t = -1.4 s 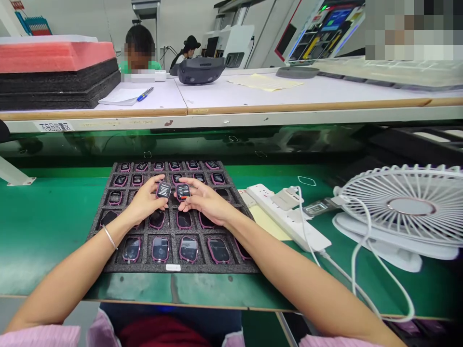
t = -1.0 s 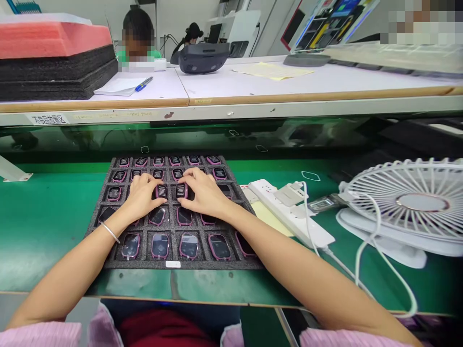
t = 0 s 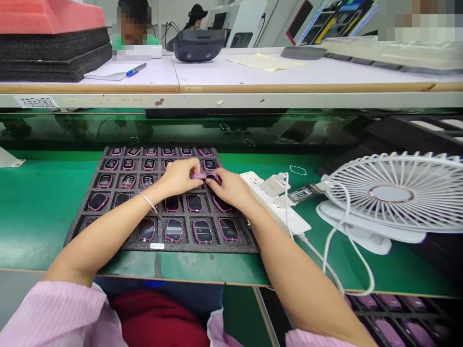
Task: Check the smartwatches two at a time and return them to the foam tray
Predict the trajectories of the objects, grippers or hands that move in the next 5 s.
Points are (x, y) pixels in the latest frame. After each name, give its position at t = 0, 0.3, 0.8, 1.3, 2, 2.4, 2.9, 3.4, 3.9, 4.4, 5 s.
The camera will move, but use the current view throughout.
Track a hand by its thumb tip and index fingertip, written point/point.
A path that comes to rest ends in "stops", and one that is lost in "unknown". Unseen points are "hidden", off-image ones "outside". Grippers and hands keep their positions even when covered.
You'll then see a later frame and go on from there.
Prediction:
purple smartwatch: (198, 176) (164, 165) (145, 174) (146, 180) stops
purple smartwatch: (213, 179) (195, 174) (153, 177) (155, 179) stops
left hand: (198, 181)/(195, 176) (169, 159)/(167, 160) (152, 178)/(151, 167) (152, 183)/(150, 169) (151, 183)/(150, 169) (149, 184)/(149, 168) (150, 184)/(149, 168) stops
right hand: (208, 179)/(211, 179) (193, 168)/(193, 165) (157, 180)/(156, 168) (161, 183)/(154, 172) (163, 186)/(155, 173) (165, 182)/(158, 171) stops

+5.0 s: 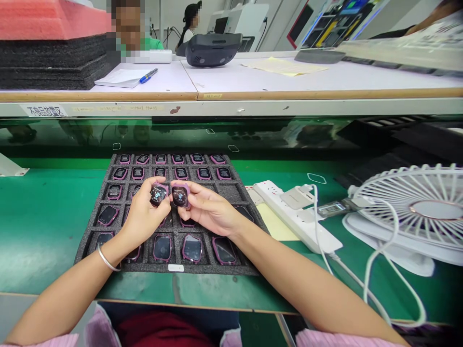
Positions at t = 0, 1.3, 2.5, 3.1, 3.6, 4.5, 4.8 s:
purple smartwatch: (158, 195) (161, 193) (165, 192) stops
purple smartwatch: (179, 196) (189, 202) (184, 191) stops
left hand: (167, 199)/(165, 181) (158, 180)/(163, 178) (169, 198)/(167, 180) (170, 197)/(167, 181) (166, 188)/(169, 184) (168, 195)/(169, 183) (172, 197)/(169, 183)
right hand: (185, 198)/(173, 184) (183, 183)/(180, 194) (181, 196)/(178, 182) (182, 199)/(179, 181) (185, 187)/(179, 184) (184, 197)/(179, 184) (183, 197)/(179, 183)

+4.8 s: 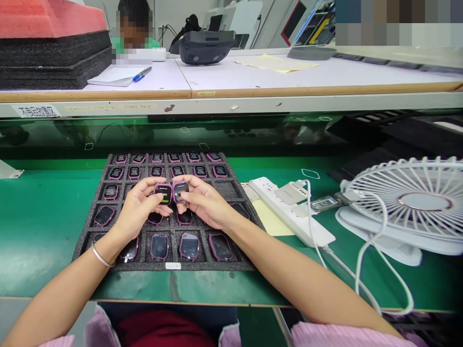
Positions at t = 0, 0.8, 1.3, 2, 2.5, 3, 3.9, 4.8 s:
purple smartwatch: (163, 194) (159, 191) (155, 188) (164, 174) (157, 167) hidden hidden (155, 127)
purple smartwatch: (180, 192) (179, 211) outside (189, 173) (188, 172) (209, 93) hidden (204, 117)
right hand: (179, 195)/(174, 182) (186, 237)/(169, 197) unknown

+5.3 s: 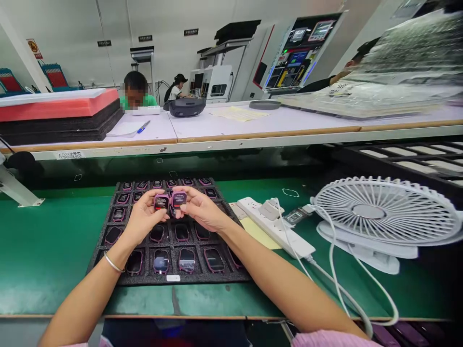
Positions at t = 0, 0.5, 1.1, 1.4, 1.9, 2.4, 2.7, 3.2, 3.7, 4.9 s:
purple smartwatch: (161, 202) (164, 208) (166, 210) (166, 211) (165, 210) (163, 210) (163, 210) (164, 211) (163, 208) (168, 206)
purple smartwatch: (179, 200) (180, 204) (182, 204) (181, 205) (180, 206) (179, 207) (179, 207) (179, 206) (179, 205) (192, 199)
left hand: (170, 211)/(163, 192) (168, 214)/(165, 199) (164, 214)/(166, 201) (165, 214)/(167, 202) (168, 215)/(166, 201) (170, 213)/(164, 201) (170, 213)/(164, 202) (168, 212)/(164, 201) (166, 214)/(164, 200) (178, 217)/(170, 194)
right hand: (178, 208)/(173, 190) (179, 211)/(174, 196) (178, 210)/(176, 198) (178, 210)/(175, 199) (180, 211)/(175, 198) (180, 213)/(173, 198) (179, 212)/(173, 198) (179, 211)/(174, 198) (179, 213)/(174, 196) (196, 207)/(189, 189)

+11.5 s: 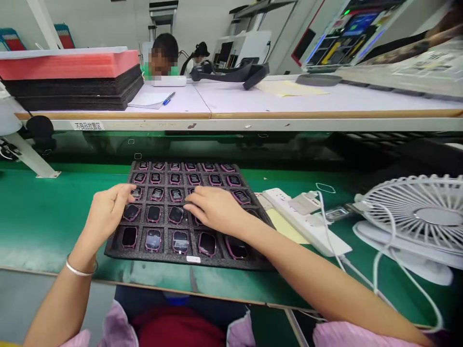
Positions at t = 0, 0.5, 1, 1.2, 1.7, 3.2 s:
purple smartwatch: (131, 212) (133, 203) (174, 183) (174, 191) stops
purple smartwatch: (153, 214) (155, 211) (188, 186) (192, 185) (192, 187) (196, 188)
left hand: (132, 187)/(137, 193) (138, 208)/(132, 203) (179, 191)/(178, 179) (180, 195)/(178, 183) (180, 198)/(176, 184) (178, 195)/(172, 183)
right hand: (184, 206)/(188, 205) (151, 216)/(154, 210) (190, 187)/(180, 177) (195, 188)/(183, 177) (194, 192)/(186, 178) (199, 194)/(184, 180)

